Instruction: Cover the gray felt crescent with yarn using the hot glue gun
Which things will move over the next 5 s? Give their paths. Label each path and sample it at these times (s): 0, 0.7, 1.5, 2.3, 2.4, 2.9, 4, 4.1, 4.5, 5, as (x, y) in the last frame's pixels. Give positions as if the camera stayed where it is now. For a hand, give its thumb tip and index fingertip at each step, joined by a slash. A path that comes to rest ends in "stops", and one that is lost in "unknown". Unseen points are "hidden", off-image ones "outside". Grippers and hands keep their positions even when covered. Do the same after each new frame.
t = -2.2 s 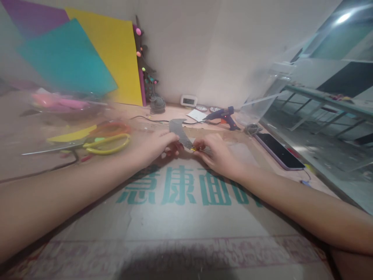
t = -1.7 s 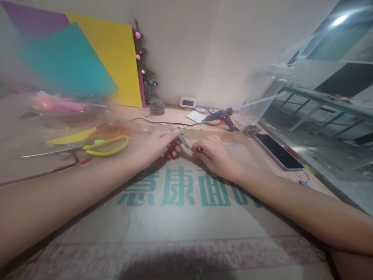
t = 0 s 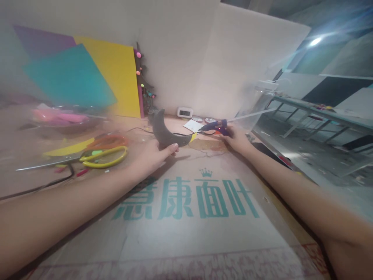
blue hot glue gun: (217, 126) (227, 121) (211, 143) (211, 143) (211, 143) (211, 142) (212, 140) (212, 140) (213, 139) (220, 125)
left hand: (178, 145)/(176, 151) (173, 138)/(173, 148) (171, 136)/(171, 144) (172, 137)/(171, 146) (172, 137)/(171, 146) (172, 138)/(171, 146) (173, 140)/(172, 149) (173, 140)/(172, 149) (174, 142)/(173, 150) (173, 138)/(172, 148)
right hand: (221, 136)/(220, 125) (218, 127)/(217, 132) (205, 146)/(206, 145) (202, 146)/(204, 146) (202, 146)/(203, 146) (203, 145)/(206, 144) (204, 143)/(207, 143) (204, 142)/(207, 143) (205, 141)/(208, 142) (215, 130)/(214, 130)

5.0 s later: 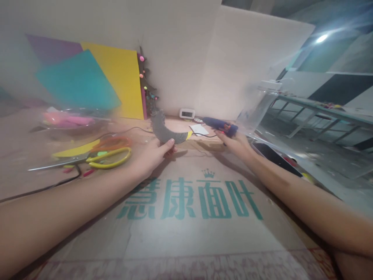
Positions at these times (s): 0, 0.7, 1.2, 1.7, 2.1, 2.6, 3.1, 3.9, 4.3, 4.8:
gray yarn-wrapped crescent with yellow tip: (164, 134) (166, 135) (167, 136) (167, 135) (168, 135) (173, 140) (172, 142) (173, 141) (187, 144) (199, 185)
left hand: (175, 140)/(175, 149) (176, 141)/(174, 151) (177, 142)/(175, 152) (177, 142)/(175, 152) (178, 143)/(176, 150) (180, 152)/(180, 151) (177, 153)/(179, 152) (179, 150)/(182, 152) (182, 146)/(172, 161) (192, 162)/(193, 147)
right hand: (217, 131)/(216, 131) (228, 134)/(226, 128) (223, 135)/(222, 129) (230, 127)/(232, 130) (197, 155)/(194, 152) (196, 167)/(191, 166) (201, 151)/(200, 154) (204, 154)/(202, 147) (207, 149)/(208, 154) (203, 145)/(208, 157)

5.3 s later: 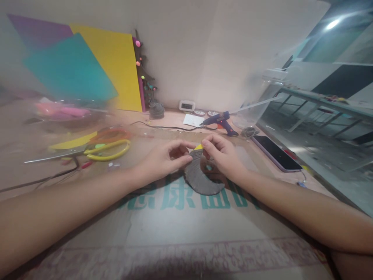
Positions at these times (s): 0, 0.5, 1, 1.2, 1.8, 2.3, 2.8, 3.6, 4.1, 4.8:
gray yarn-wrapped crescent with yellow tip: (198, 179) (196, 181) (199, 183) (200, 183) (198, 179) (199, 181) (199, 181) (200, 182) (192, 160) (200, 148)
left hand: (193, 158)/(196, 149) (191, 156)/(189, 148) (192, 159)/(190, 157) (190, 160)/(190, 160) (193, 160)/(193, 151) (193, 160)/(189, 159) (193, 160)/(191, 156) (194, 159)/(190, 157) (187, 148)/(188, 146) (193, 157)/(196, 147)
right hand: (201, 140)/(207, 151) (200, 142)/(204, 151) (200, 144)/(203, 153) (199, 145)/(203, 153) (202, 141)/(205, 150) (201, 144)/(204, 151) (201, 144)/(204, 151) (201, 144)/(204, 152) (199, 146)/(204, 149) (199, 155)/(194, 146)

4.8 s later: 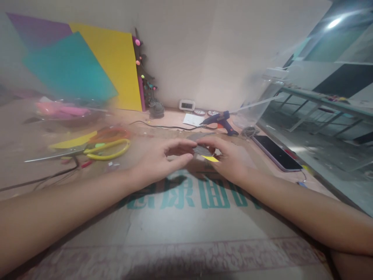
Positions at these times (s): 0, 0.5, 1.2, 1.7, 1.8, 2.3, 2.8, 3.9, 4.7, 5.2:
gray yarn-wrapped crescent with yellow tip: (200, 148) (191, 131) (184, 126) (183, 123) (184, 123) (190, 125) (175, 153) (167, 127) (170, 128) (166, 125)
left hand: (193, 156)/(196, 147) (190, 150)/(191, 146) (181, 140)/(184, 140) (179, 140)/(181, 137) (180, 141)/(181, 138) (186, 144)/(183, 130) (192, 154)/(188, 135) (179, 136)/(178, 150) (181, 137)/(176, 152) (178, 134)/(173, 144)
right hand: (199, 154)/(194, 145) (203, 156)/(194, 143) (199, 149)/(198, 156) (200, 146)/(194, 146) (195, 151)/(193, 149) (197, 152)/(197, 154) (196, 157)/(198, 160) (242, 112)/(243, 123) (226, 126)/(225, 120) (209, 128)/(209, 135)

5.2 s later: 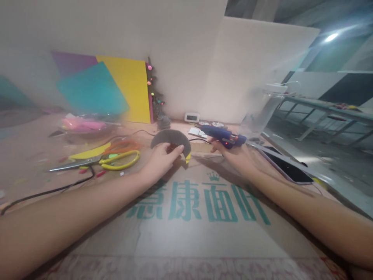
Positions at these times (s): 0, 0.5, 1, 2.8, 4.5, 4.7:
blue hot glue gun: (224, 135) (213, 152) (211, 156) (212, 156) (214, 152) (216, 150)
right hand: (213, 140)/(214, 146) (208, 156)/(207, 156) (206, 160)/(211, 163) (205, 160)/(212, 164) (206, 156)/(210, 158) (207, 155)/(211, 156)

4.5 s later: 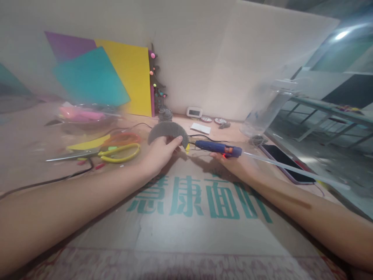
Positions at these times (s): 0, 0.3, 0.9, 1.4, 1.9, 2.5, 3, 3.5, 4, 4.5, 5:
gray yarn-wrapped crescent with yellow tip: (170, 128) (170, 128) (170, 128) (172, 131) (174, 132) (175, 131) (174, 131) (181, 137) (183, 139) (187, 142) (193, 139)
blue hot glue gun: (219, 149) (220, 146) (223, 140) (236, 123) (228, 127) stops
left hand: (182, 137)/(180, 146) (182, 137)/(180, 145) (182, 137)/(179, 145) (183, 138)/(181, 148) (185, 140)/(182, 148) (186, 140)/(183, 149) (185, 140)/(184, 148) (191, 148)/(185, 158) (193, 152)/(186, 161) (195, 155)/(187, 165) (199, 156)/(189, 163)
right hand: (209, 152)/(213, 154) (211, 151)/(214, 153) (216, 143)/(217, 149) (233, 128)/(234, 129) (232, 134)/(231, 128) (237, 131)/(239, 130) (210, 148)/(206, 143) (203, 158)/(201, 160) (203, 157)/(200, 160) (203, 154)/(200, 160) (202, 156)/(206, 167)

